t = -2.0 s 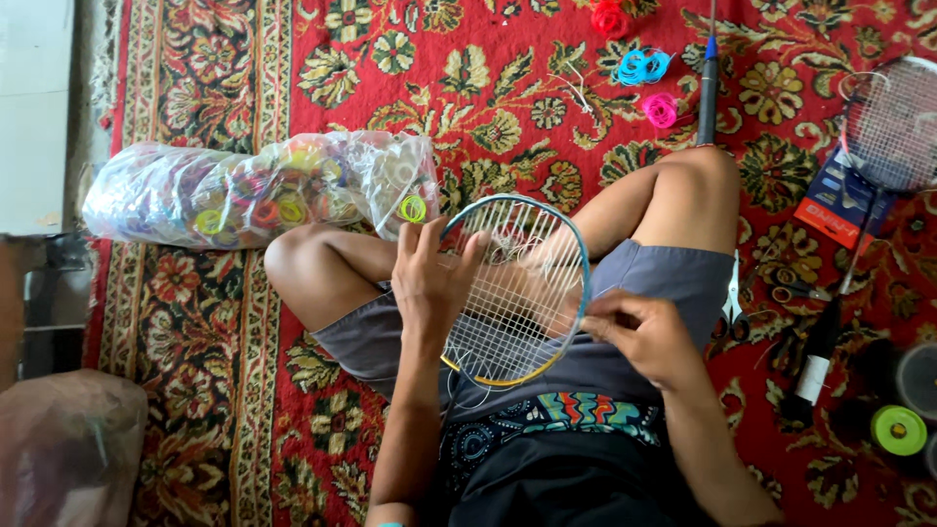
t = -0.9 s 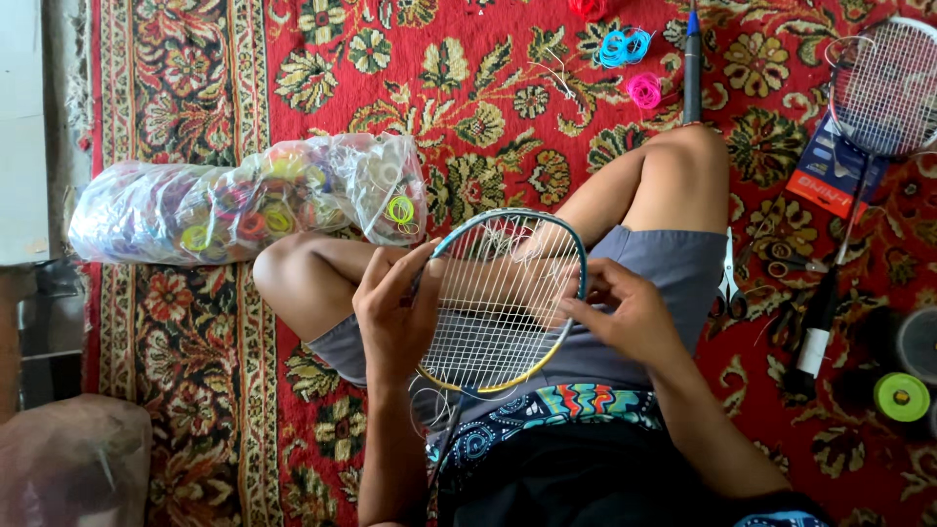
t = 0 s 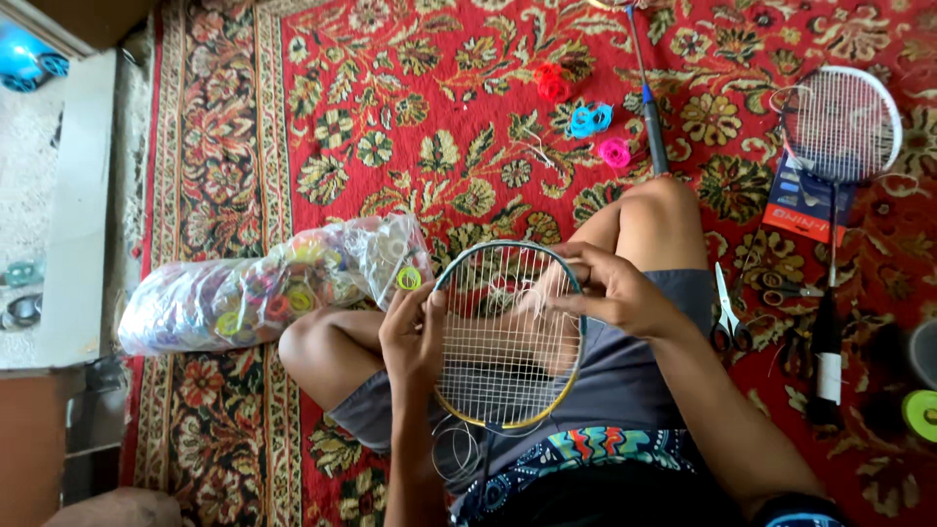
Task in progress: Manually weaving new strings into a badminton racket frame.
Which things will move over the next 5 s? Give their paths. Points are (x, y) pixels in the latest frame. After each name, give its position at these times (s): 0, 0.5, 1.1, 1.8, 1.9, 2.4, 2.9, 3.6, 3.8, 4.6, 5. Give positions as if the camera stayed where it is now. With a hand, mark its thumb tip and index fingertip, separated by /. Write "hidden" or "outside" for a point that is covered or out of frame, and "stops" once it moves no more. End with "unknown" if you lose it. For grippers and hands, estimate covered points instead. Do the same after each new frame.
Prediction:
teal and yellow badminton racket: (507, 337) (515, 340) (531, 348) (535, 352) (537, 354) (545, 360) (540, 360) (541, 360) (538, 366) (543, 356) (544, 355)
white racket string: (524, 293) (531, 294) (532, 297) (526, 303) (529, 305) (522, 301) (512, 299) (510, 297) (498, 308) (495, 339) (497, 339)
left hand: (433, 294)/(438, 282) (446, 292)/(455, 282) (465, 298)/(471, 289) (488, 312)/(488, 300) (487, 312)/(489, 299) (500, 318)/(499, 301) (506, 318)/(505, 304) (513, 303)/(517, 299) (477, 300)/(482, 300) (470, 329)/(484, 341) (470, 330)/(484, 346)
right hand: (559, 304)/(549, 255) (562, 287)/(552, 237) (559, 280)/(551, 223) (548, 281)/(538, 237) (553, 282)/(541, 237) (546, 286)/(537, 262) (538, 290)/(529, 269) (521, 296)/(498, 277) (504, 301)/(504, 292) (506, 339)/(510, 341) (505, 337)/(510, 341)

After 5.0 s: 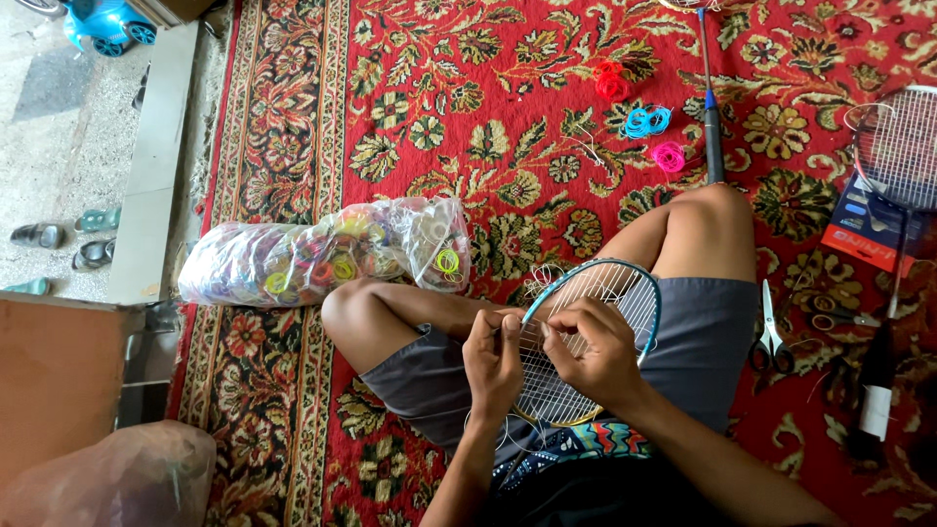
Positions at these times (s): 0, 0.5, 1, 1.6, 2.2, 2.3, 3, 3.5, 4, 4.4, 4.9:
teal and yellow badminton racket: (578, 347) (577, 356) (435, 337) (490, 334) (494, 335) (494, 335) (502, 342) (527, 352) (529, 341) (535, 338) (551, 345)
white racket string: (533, 325) (529, 331) (582, 317) (574, 346) (580, 342) (578, 343) (569, 345) (568, 336) (564, 326) (561, 318) (560, 312)
left hand: (507, 313)/(519, 331) (493, 317)/(528, 317) (377, 259)/(376, 288) (442, 248)/(428, 264) (445, 249)/(430, 266) (445, 250)/(430, 267) (461, 260)/(446, 271) (497, 310)/(485, 286) (474, 283)/(477, 270) (497, 289)/(501, 274) (515, 295)/(520, 279)
right hand: (542, 325)/(546, 329) (532, 353)/(530, 344) (794, 285)/(790, 281) (584, 349)/(583, 351) (581, 352)/(583, 353) (583, 353)/(584, 355) (581, 359)/(576, 328) (588, 338)/(593, 316) (588, 343)/(585, 316) (582, 327)/(586, 291) (598, 308)/(603, 268)

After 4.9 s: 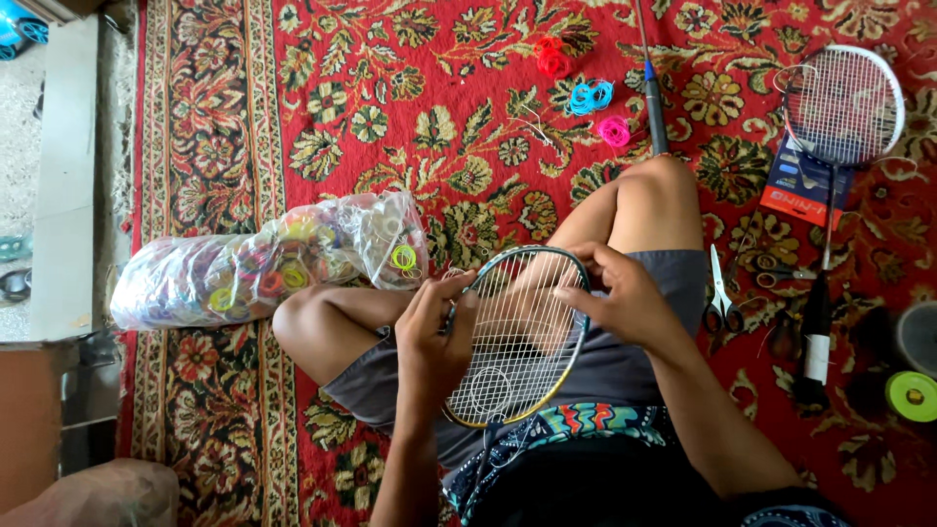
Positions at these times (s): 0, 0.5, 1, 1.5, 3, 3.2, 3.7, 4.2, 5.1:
teal and yellow badminton racket: (512, 338) (522, 344) (527, 351) (530, 355) stops
white racket string: (520, 302) (510, 296) (499, 299) (483, 305) (481, 295) (482, 325) (498, 341) (494, 340) (483, 341)
left hand: (469, 292)/(473, 276) (483, 298)/(487, 282) (493, 304)/(495, 289) (458, 305)/(477, 281) (485, 307)/(488, 299) (487, 346)/(482, 308) (500, 349)/(494, 319) (483, 349)/(504, 329) (482, 360)/(480, 324)
right hand: (557, 294)/(558, 252) (557, 285)/(552, 232) (554, 288)/(547, 234) (549, 292)/(538, 252) (505, 337)/(499, 331) (535, 396)/(528, 401) (525, 344)/(529, 350) (509, 333)/(514, 339) (493, 339)/(513, 336)

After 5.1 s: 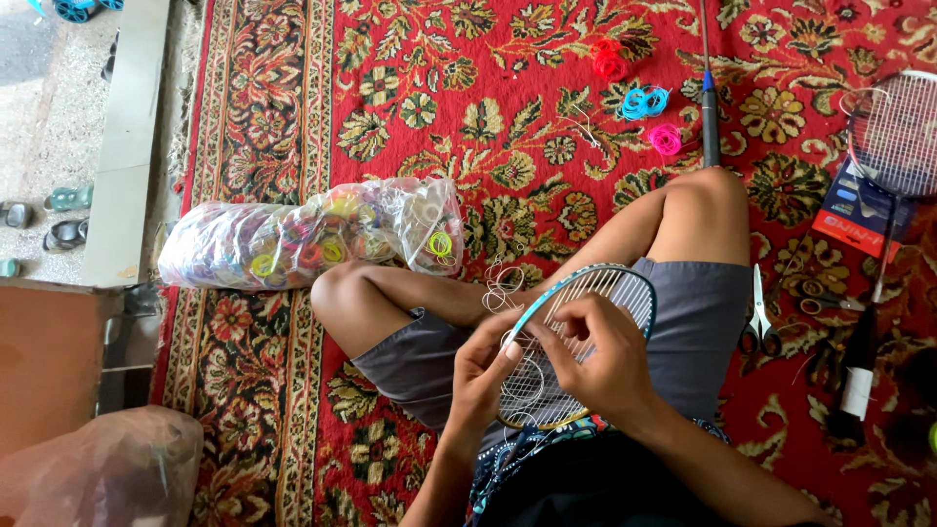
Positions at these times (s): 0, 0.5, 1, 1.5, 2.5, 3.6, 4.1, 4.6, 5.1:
teal and yellow badminton racket: (572, 348) (510, 348) (541, 332) (495, 306) (494, 311) (495, 296) (454, 293) (488, 292) (466, 292)
white racket string: (521, 328) (512, 383) (578, 341) (579, 301) (570, 309) (576, 294) (571, 257) (565, 280) (566, 258)
left hand: (517, 346)/(518, 312) (495, 255)/(521, 233) (509, 244)/(513, 268) (438, 247)/(425, 274) (426, 245)/(419, 273) (435, 235)/(435, 230) (383, 247)/(380, 246) (417, 236)/(418, 241) (393, 242)/(397, 255)
right hand: (534, 326)/(555, 324) (530, 388)/(514, 380) (675, 333)/(658, 338) (609, 282)/(644, 301) (587, 316)/(582, 293) (580, 290)/(575, 285) (684, 206)/(675, 181) (584, 274)/(580, 281) (623, 213)/(618, 185)

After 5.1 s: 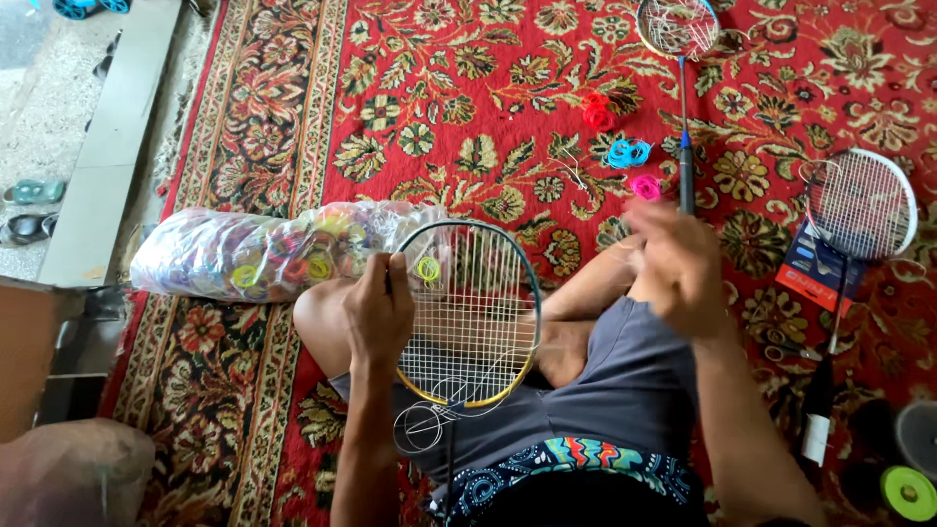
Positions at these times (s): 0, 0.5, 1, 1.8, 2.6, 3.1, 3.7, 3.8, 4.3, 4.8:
teal and yellow badminton racket: (464, 316) (471, 314) (465, 310) (478, 308) (501, 304) (500, 314) (465, 334) (457, 335) stops
white racket string: (564, 290) (551, 278) (528, 301) (556, 312) (588, 309) (580, 305) (590, 286) (590, 276) (547, 274) (565, 281)
left hand: (397, 262)/(398, 275) (411, 258)/(407, 269) (405, 256)/(405, 266) (417, 250)/(418, 259) (444, 241)/(442, 256) (446, 254)/(444, 262) (403, 284)/(405, 292) (394, 286)/(396, 295) stops
right hand: (620, 251)/(616, 225) (553, 249)/(551, 254) (538, 246)/(572, 275) (631, 188)/(629, 185) (763, 199)/(776, 203) (583, 298)/(576, 305) (627, 247)/(635, 261) (648, 208)/(669, 224) (576, 262)/(569, 225) (605, 267)/(598, 275)

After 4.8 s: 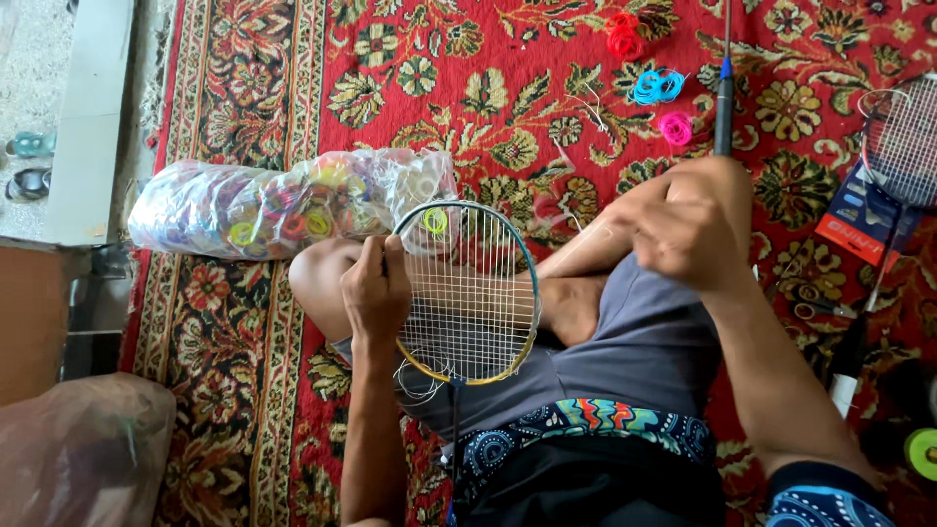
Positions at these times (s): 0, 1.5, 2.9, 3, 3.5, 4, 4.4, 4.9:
white racket string: (583, 237) (623, 271) (534, 260) stops
left hand: (394, 244)/(398, 257) (543, 285)/(531, 287) (522, 262)/(514, 268) stops
right hand: (629, 221)/(620, 230) (760, 240)/(748, 258) (548, 289)/(544, 261) (548, 289)/(546, 255) (547, 287)/(552, 252) (545, 288)/(552, 263) (545, 289)/(552, 267) (541, 292)/(545, 262)

